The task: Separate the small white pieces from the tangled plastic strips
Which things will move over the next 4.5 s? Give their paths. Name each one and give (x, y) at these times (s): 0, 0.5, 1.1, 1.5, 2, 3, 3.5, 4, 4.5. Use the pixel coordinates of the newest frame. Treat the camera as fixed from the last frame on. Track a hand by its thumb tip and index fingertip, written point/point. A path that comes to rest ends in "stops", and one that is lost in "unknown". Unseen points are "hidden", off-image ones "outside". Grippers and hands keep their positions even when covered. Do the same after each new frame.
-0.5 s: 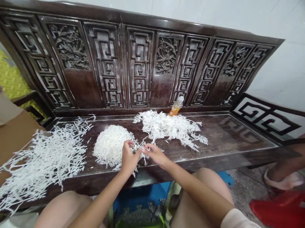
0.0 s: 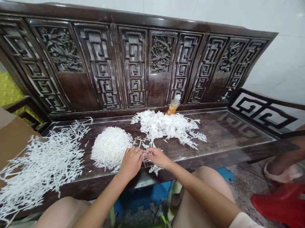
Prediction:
white plastic branched sprig: (150, 161) (152, 170) (148, 162) (153, 160) (147, 156) (144, 159) (139, 161) (139, 165) (146, 166)
left hand: (143, 155)/(145, 155) (142, 152)/(141, 159) (136, 144)/(134, 151) (98, 130)/(98, 136) (112, 139)/(110, 138) (143, 152)/(144, 152) (141, 148)/(140, 152) (144, 150)/(145, 152) (143, 149)/(141, 158)
right hand: (144, 153)/(145, 157) (142, 153)/(142, 158) (142, 152)/(144, 158) (152, 149)/(153, 155) (153, 146)/(147, 140) (154, 144)/(153, 141) (148, 148)/(150, 154) (146, 149)/(148, 154) (147, 148)/(153, 153)

